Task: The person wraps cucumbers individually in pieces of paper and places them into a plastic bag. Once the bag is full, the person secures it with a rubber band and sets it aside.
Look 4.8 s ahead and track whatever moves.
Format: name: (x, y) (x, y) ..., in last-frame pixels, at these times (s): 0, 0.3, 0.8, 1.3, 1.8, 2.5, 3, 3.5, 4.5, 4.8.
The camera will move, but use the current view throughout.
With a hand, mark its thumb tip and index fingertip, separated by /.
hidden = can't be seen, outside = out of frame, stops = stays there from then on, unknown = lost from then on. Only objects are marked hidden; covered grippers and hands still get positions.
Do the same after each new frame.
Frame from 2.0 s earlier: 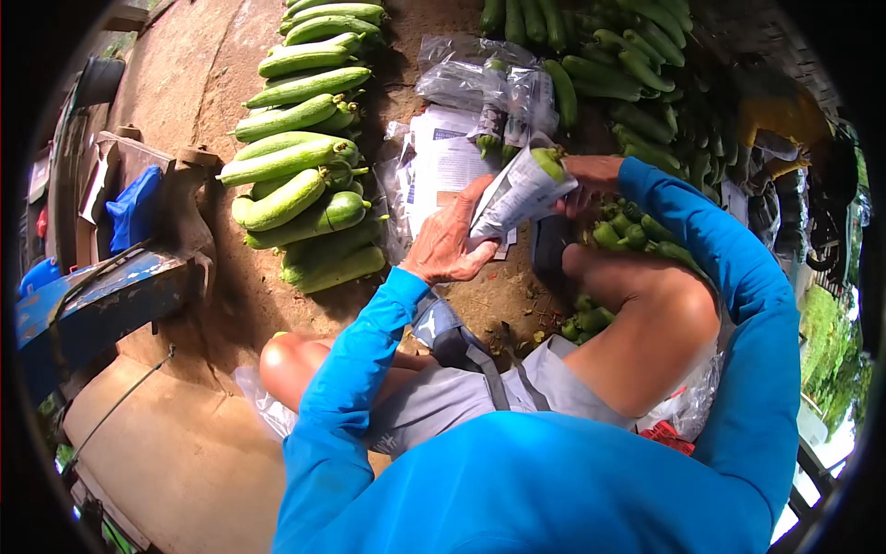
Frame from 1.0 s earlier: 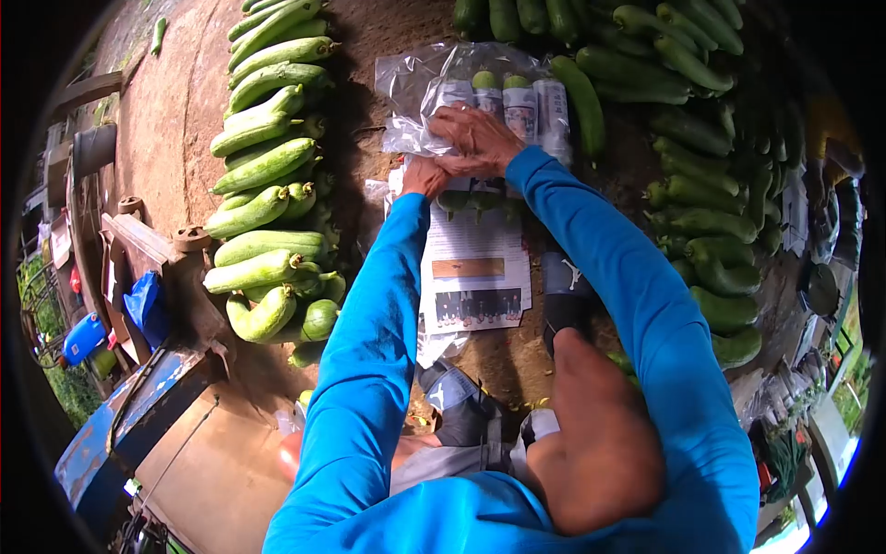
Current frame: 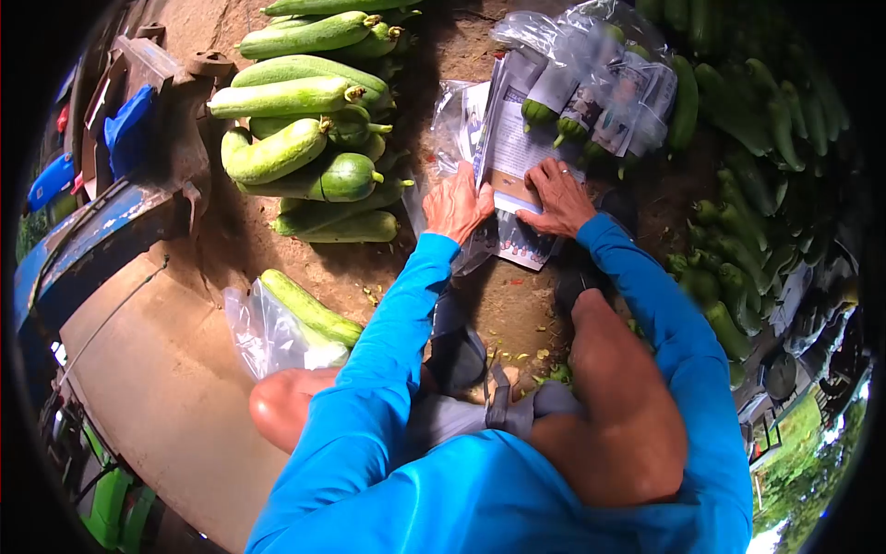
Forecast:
curved pale cucumber: (273, 155) (273, 155) (273, 155) (273, 155) (273, 155) (258, 172) (286, 332) (327, 339) stops
dark green cucumber: (321, 179) (321, 179) (321, 179) (321, 179) (321, 179) (321, 179) (321, 179) (321, 179) (286, 311) (389, 289)
newspaper sheet with brown picture: (523, 173) (511, 192) (491, 203) (491, 203) (491, 203) (491, 203) (491, 203) (491, 203) (496, 207) (490, 214)
left hand: (490, 182)/(468, 176) (471, 179)/(450, 182) (446, 205)/(429, 195) (431, 246)/(412, 235) (328, 260)/(338, 269) (253, 187)/(234, 140) (298, 333)/(280, 307) (290, 267)/(270, 244) (269, 329)/(250, 294) (361, 326)/(331, 263)
right hand: (526, 208)/(535, 182) (548, 223)/(565, 203) (504, 195)/(522, 165) (487, 291)/(497, 266) (473, 285)/(480, 240) (489, 283)/(482, 241) (488, 278)/(480, 241) (482, 278)/(482, 243) (490, 280)/(488, 254) (492, 290)/(496, 277)

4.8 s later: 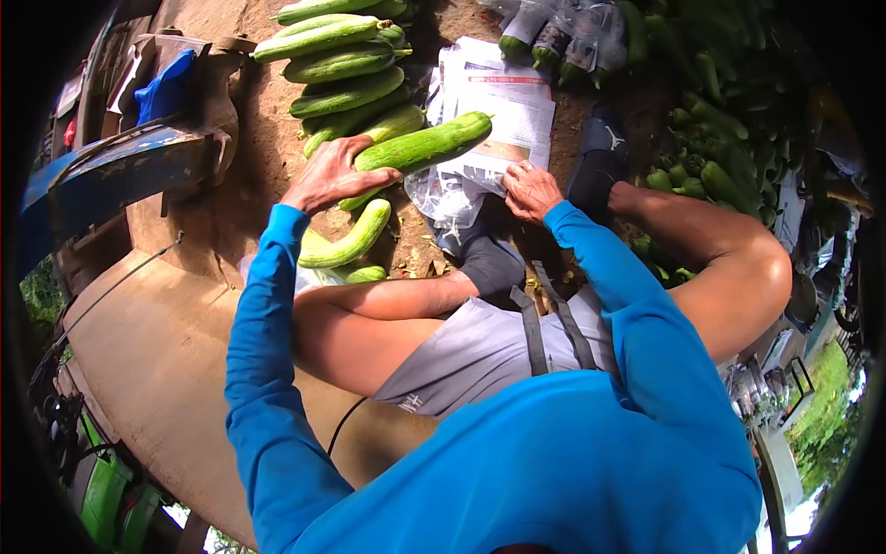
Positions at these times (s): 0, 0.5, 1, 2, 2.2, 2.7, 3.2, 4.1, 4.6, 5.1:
clear plastic bag: (565, 25) (565, 25) (565, 25) (565, 25) (565, 25) (565, 25) (565, 25) outside (551, 6) (543, 0)
dark green cucumber: (419, 145) (508, 144) (516, 167) (503, 128) (504, 115) (507, 100) (505, 111) (488, 37) (495, 5) outside
newspaper sheet with brown picture: (496, 132) (508, 124) (505, 133) (509, 125) (514, 116) (507, 104) (507, 116) (493, 33) (493, 6) outside
left hand: (395, 172)/(365, 138) (488, 161)/(474, 148) (482, 185)/(478, 158) (506, 161)/(512, 119) (505, 143)/(513, 103) (505, 118)/(500, 95) (499, 102)/(500, 98) (511, 25)/(481, 21) outside outside
right hand: (508, 194)/(510, 180) (528, 194)/(522, 182) (528, 197)/(525, 188) (532, 125)/(536, 109) (519, 152)/(519, 126) (518, 123)/(523, 87) (510, 106)/(498, 112) outside (513, 44)/(508, 26) (509, 31)/(516, 15)

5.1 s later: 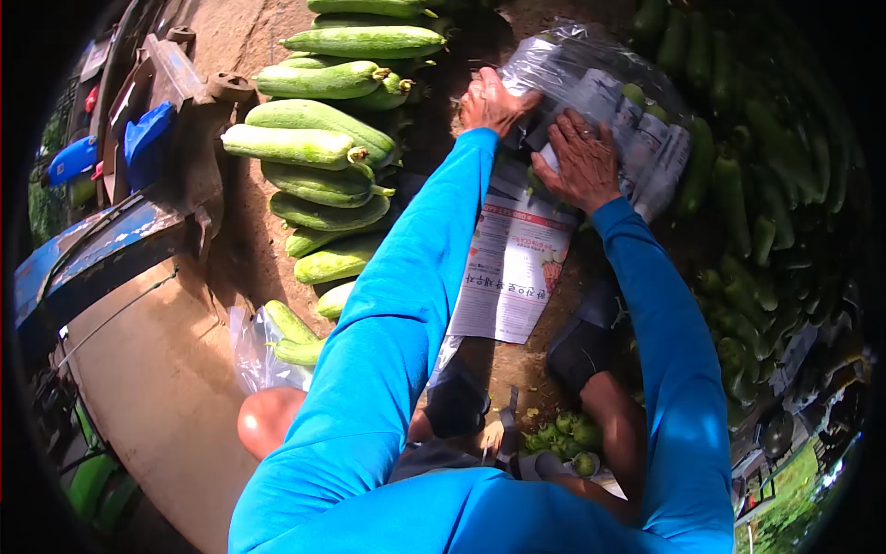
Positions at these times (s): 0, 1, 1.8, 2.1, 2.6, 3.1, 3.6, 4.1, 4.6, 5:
clear plastic bag: (595, 108) (589, 234) stops
long green cucumber: (320, 80) (315, 80) (427, 312) (368, 278) (384, 252) (386, 255) (385, 254) (390, 257) (404, 250) (438, 273)
newspaper sheet with red print: (519, 266) (519, 266) (519, 266) (519, 266) (490, 302) (489, 298) (472, 322) (471, 332) (469, 330) (461, 341)
left hand: (543, 92)/(492, 75) (444, 338)/(445, 332) (344, 391)/(320, 337) (334, 373)/(314, 334) (348, 358)/(324, 322) (353, 363)/(331, 318) (351, 361)/(329, 311) (354, 360)/(333, 311) (365, 345)/(346, 296) (411, 336)/(391, 301)
right hand: (538, 152)/(554, 124) (355, 102)/(346, 60) (514, 307)/(481, 302) (473, 337)/(488, 303) (487, 324)/(487, 304) (475, 328)/(482, 292) (480, 342)/(481, 331) (479, 331)/(486, 319) (489, 337)/(490, 334) (463, 339)/(477, 331)

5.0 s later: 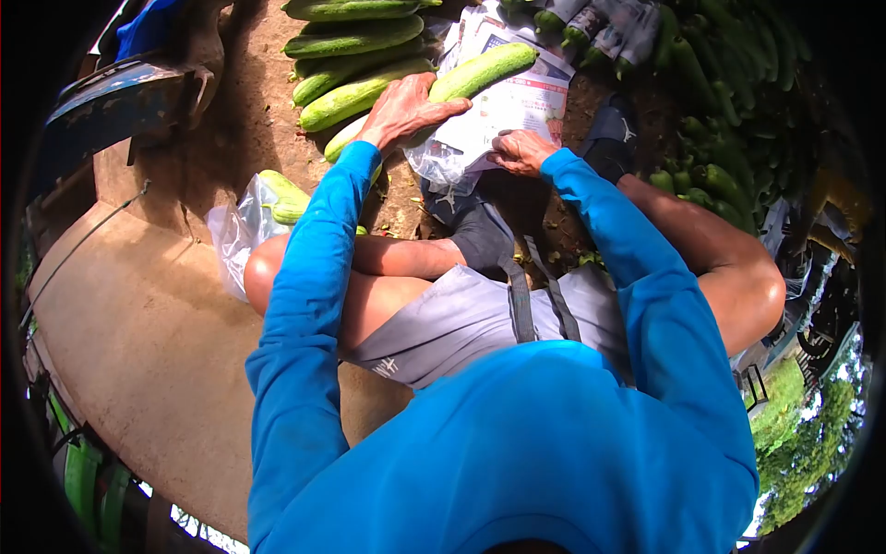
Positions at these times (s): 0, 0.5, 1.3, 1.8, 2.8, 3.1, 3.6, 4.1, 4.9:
long green cucumber: (473, 76) (473, 112) (476, 130) (483, 128) (529, 148) (527, 146) (506, 131) (511, 113) (521, 63)
newspaper sheet with red print: (512, 114) (516, 114) (526, 115) (522, 122) (529, 113) (528, 112) (529, 115) (529, 102) (521, 68)
left hand: (468, 103)/(432, 94) (464, 128)/(463, 101) (480, 159)/(468, 149) (460, 151)/(460, 118) (508, 161)/(518, 128) (505, 163)/(517, 133) (518, 184)/(526, 163) (526, 147)/(536, 104) (523, 114)/(527, 78)
right hand: (491, 155)/(502, 150) (499, 154)/(511, 149) (507, 155)/(518, 151) (520, 182)/(524, 170) (519, 186)/(524, 175) (523, 177)/(527, 166) (530, 139)/(535, 131) (560, 111)/(563, 112) (534, 106)/(541, 81)

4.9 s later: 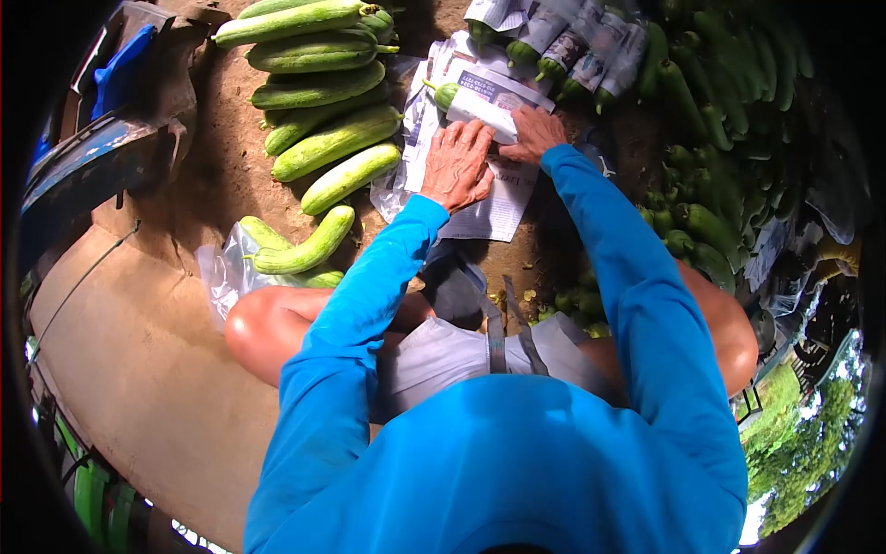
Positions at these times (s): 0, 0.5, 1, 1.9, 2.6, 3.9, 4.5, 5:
clear plastic bag: (565, 36) (565, 36) (568, 0) (569, 8) (548, 1) (560, 18) stops
long green cucumber: (485, 114) (587, 158) (493, 52) (522, 4) (507, 4) (521, 9) stops
pale green cucumber: (291, 21) (291, 21) (291, 21) (291, 21) (291, 21) (291, 21) (291, 21) (313, 14)
newspaper sheet with red print: (487, 115) (584, 158) (494, 50) (522, 4) outside (524, 4) stops
newspaper sheet with maroon picture: (496, 194) (496, 194) (496, 194) (496, 194) (496, 194) (468, 147) (478, 133) (491, 140)
left hand: (489, 167)/(493, 128) (519, 162)/(550, 100) (506, 53)/(483, 24) (543, 29)/outside (530, 40)/(493, 12) (405, 175)/(413, 190) (257, 70)/(237, 49) (273, 51)/(262, 16)
right hand: (505, 149)/(514, 120) (576, 113)/(547, 153) (549, 2)/outside outside (541, 23)/(547, 14) (469, 205)/(467, 183) (474, 197)/(479, 184) (486, 204)/(489, 186)

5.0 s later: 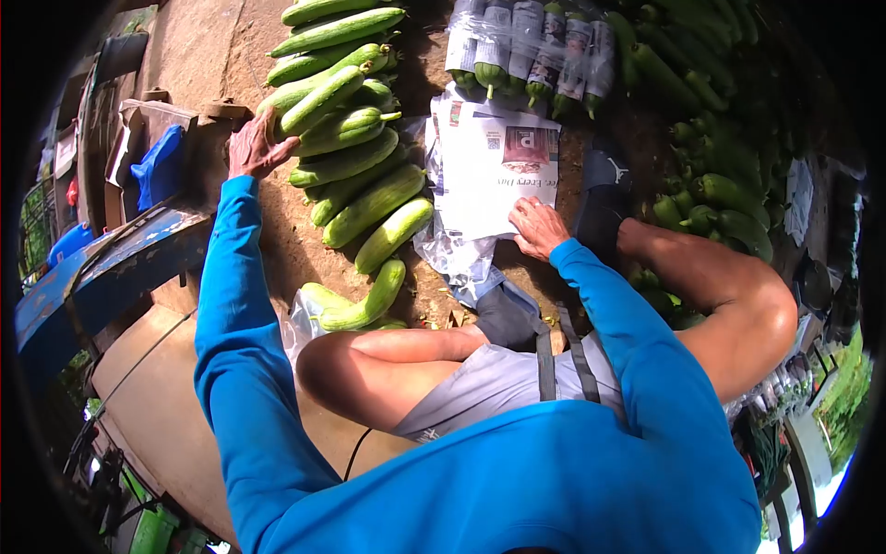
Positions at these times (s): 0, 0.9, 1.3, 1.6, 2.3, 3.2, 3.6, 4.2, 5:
clear plastic bag: (532, 42) (532, 42) (532, 42) (532, 42) (532, 42) (532, 42) (532, 42) (530, 32) (543, 27)
pale green cucumber: (320, 100) (521, 214) (516, 215) (496, 206) (500, 174) (588, 170) (543, 112) (525, 124) (586, 79)
newspaper sheet with maroon picture: (508, 173) (512, 178) (512, 177) (506, 178) (510, 167) (587, 179) (541, 117) (522, 122) (588, 56)
left hand: (296, 137)/(277, 109) (505, 231)/(500, 201) (500, 223)/(501, 193) (517, 224)/(518, 188) (520, 189)/(516, 149) (545, 207)/(533, 137) (540, 144)/(520, 109) (518, 128)/(519, 120) (584, 55)/(590, 60)
right hand: (518, 232)/(516, 216) (530, 248)/(527, 232) (531, 230)/(531, 218) (526, 192)/(529, 184) (522, 188)/(523, 149) (562, 143)/(555, 177) (574, 82)/(556, 130) (564, 60)/(569, 53) (588, 53)/(590, 40)

